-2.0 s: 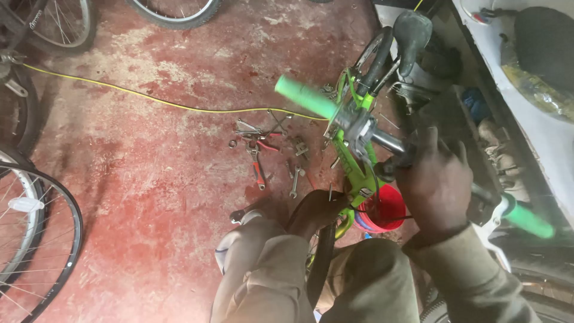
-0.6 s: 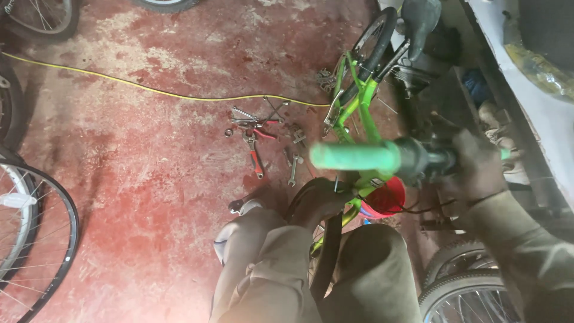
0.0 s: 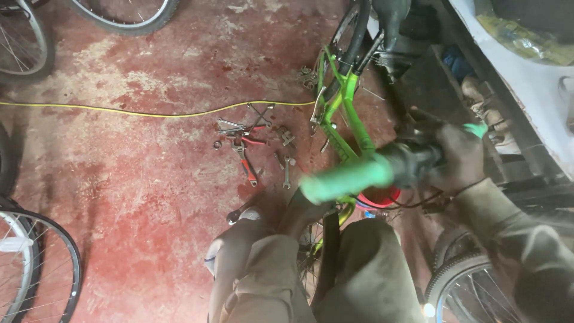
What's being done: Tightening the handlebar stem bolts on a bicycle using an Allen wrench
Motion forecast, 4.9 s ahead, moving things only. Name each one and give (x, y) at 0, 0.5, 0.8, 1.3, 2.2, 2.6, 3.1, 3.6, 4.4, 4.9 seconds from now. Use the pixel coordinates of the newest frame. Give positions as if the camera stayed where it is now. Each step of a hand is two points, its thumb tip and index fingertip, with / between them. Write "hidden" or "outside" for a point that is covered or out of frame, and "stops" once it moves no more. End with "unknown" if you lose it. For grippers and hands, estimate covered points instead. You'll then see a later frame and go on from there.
lime green bicycle with green grips: (357, 148) (366, 160) (366, 146) (369, 151) (353, 154) (354, 148) (353, 158) (357, 148) (354, 143) (354, 143)
folding Allen wrench set: hidden hidden hidden hidden hidden hidden hidden hidden (282, 169) (354, 273)
stem cap with silver bolt: (321, 184) (320, 180) (294, 164) (277, 165) (281, 164) (273, 158) (262, 162) (265, 153) (274, 168) (330, 236)
left hand: (331, 198)/(334, 195) (333, 192)/(333, 198) (311, 167)/(319, 170) (291, 162)/(300, 164) (299, 159)/(305, 168) (293, 158)/(296, 159) (270, 144)/(265, 146) (280, 144)/(294, 149) (250, 129)/(262, 125) (352, 221)/(344, 229)
right hand: (407, 147)/(411, 131) (391, 156)/(428, 138) (434, 167)/(451, 130) (425, 163)/(429, 133) (383, 145)/(384, 137) (386, 146)/(398, 135) (388, 153)/(402, 139) (397, 159)/(403, 146) (364, 225)/(375, 205) (344, 282)/(354, 254)

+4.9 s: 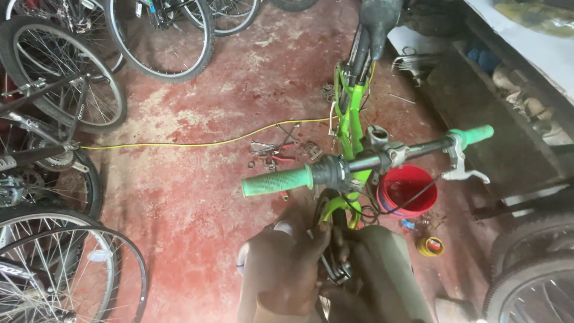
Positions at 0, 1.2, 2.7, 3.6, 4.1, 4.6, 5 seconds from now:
lime green bicycle with green grips: (353, 153) (349, 149) (349, 137) (347, 135) (348, 131) (347, 129) (343, 128)
folding Allen wrench set: (335, 267) (500, 289) (388, 133) (390, 136) (393, 139) (384, 133) (384, 139)
left hand: (328, 220)/(324, 228) (341, 172)/(366, 143) (360, 163)/(360, 138) (357, 165)/(358, 143) (373, 155)/(352, 135) (365, 151)/(362, 124) (361, 152)/(355, 128)
right hand: (329, 277)/(339, 252) (519, 268)/(511, 273) (392, 135)/(377, 132) (373, 131)/(389, 142) (394, 146)/(397, 139) (377, 139)/(378, 142) (385, 146)/(375, 136)

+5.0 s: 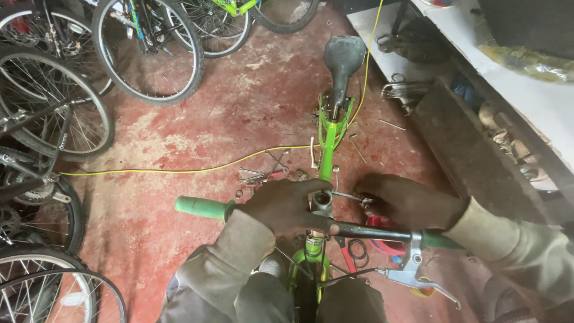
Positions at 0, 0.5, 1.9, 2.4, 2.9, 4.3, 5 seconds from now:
lime green bicycle with green grips: (324, 179) (318, 182) (317, 181) (316, 180) (312, 180) stops
folding Allen wrench set: (364, 201) (358, 195) (352, 196) (356, 198) (349, 193) (351, 197) (353, 197)
left hand: (335, 230)/(331, 192) (327, 226)/(326, 188) (327, 227)/(323, 187) (323, 227)/(321, 186) (321, 226)/(321, 186) (320, 229)/(319, 189) (323, 226)/(324, 187)
right hand: (364, 209)/(355, 196) (354, 194)/(345, 202) (348, 197)/(336, 202) (360, 207)/(338, 191) (356, 202)/(353, 190) (354, 201)/(355, 216) (364, 215)/(362, 220)

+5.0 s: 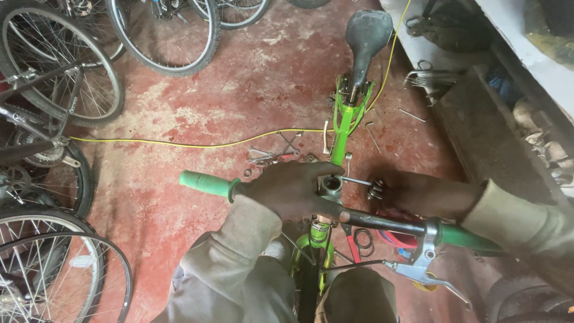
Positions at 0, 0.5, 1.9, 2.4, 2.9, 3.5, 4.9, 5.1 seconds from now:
folding Allen wrench set: (374, 188) (374, 187) (376, 185) (375, 185) (370, 190) (375, 184) (380, 188) (387, 189)
left hand: (347, 218)/(348, 175) (345, 219)/(343, 177) (345, 220)/(341, 173) (349, 217)/(347, 174) (348, 219)/(348, 178) (346, 221)/(342, 172) (347, 216)/(344, 165) (339, 175)/(335, 152)
right hand: (384, 208)/(381, 212) (378, 212)/(369, 182) (381, 188)/(370, 177) (365, 201)/(369, 191) (359, 190)/(375, 213) (380, 196)/(372, 182) (375, 203)/(378, 194) (382, 201)/(373, 187)

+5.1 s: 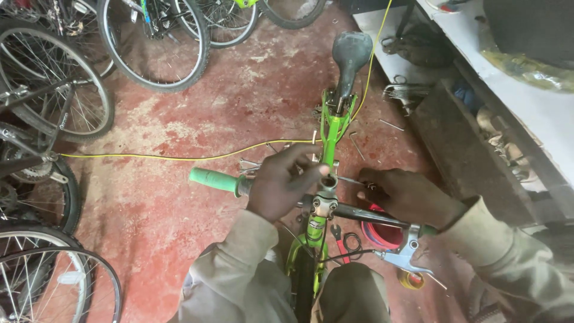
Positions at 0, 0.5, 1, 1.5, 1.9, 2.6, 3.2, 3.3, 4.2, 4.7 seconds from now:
lime green bicycle with green grips: (327, 169) (327, 169) (336, 180) (337, 178) (342, 177) (324, 177) (327, 180) (323, 180) (318, 178) (316, 179)
folding Allen wrench set: (368, 185) (367, 183) (382, 180) (383, 175) (390, 172) (361, 177) (372, 167) (361, 170) (331, 167) (328, 172)
stem cap with silver bolt: hidden hidden hidden (325, 149) (349, 172) (322, 167) (319, 170) (317, 174) stops
left hand: (325, 170)/(321, 152) (225, 284)/(223, 267) (268, 271)/(268, 248) (326, 176)/(339, 167) (347, 175)/(352, 168) (316, 167)/(323, 155) (321, 172)/(327, 167) (314, 170)/(321, 166) (314, 172)/(317, 159) (312, 179)/(315, 164)
right hand: (364, 195)/(356, 184) (360, 191)/(367, 188) (387, 185)/(389, 188) (386, 182)/(388, 183) (392, 179)/(394, 181) (359, 186)/(359, 168) (352, 178)/(346, 167) (343, 178)/(340, 166) (320, 176)/(324, 175) (323, 174)/(323, 172)

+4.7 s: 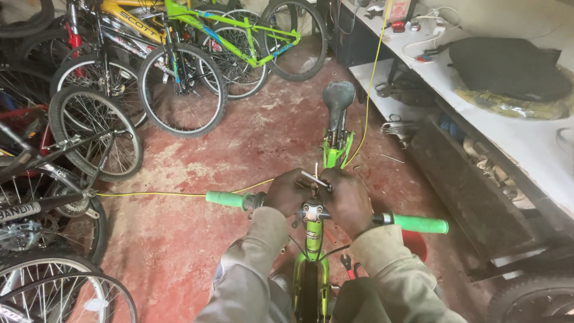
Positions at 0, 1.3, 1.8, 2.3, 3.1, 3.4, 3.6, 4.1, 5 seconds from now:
folding Allen wrench set: (324, 185) (334, 184) (328, 183) (332, 185) (326, 186) (325, 187) (325, 186) (325, 184) (341, 178)
left hand: (313, 195)/(315, 183) (317, 194)/(317, 180) (322, 200)/(318, 181) (325, 204)/(323, 192) (321, 197)/(320, 189) (317, 199)/(315, 191) (319, 199)/(315, 192) (321, 201)/(320, 174) (334, 194)/(334, 192)
right hand: (320, 187)/(320, 185) (326, 192)/(317, 188) (320, 190)/(315, 181) (323, 192)/(316, 187) (318, 191)/(313, 186) (318, 191)/(314, 184) (318, 192)/(311, 183) (319, 190)/(319, 178) (334, 184)/(334, 186)

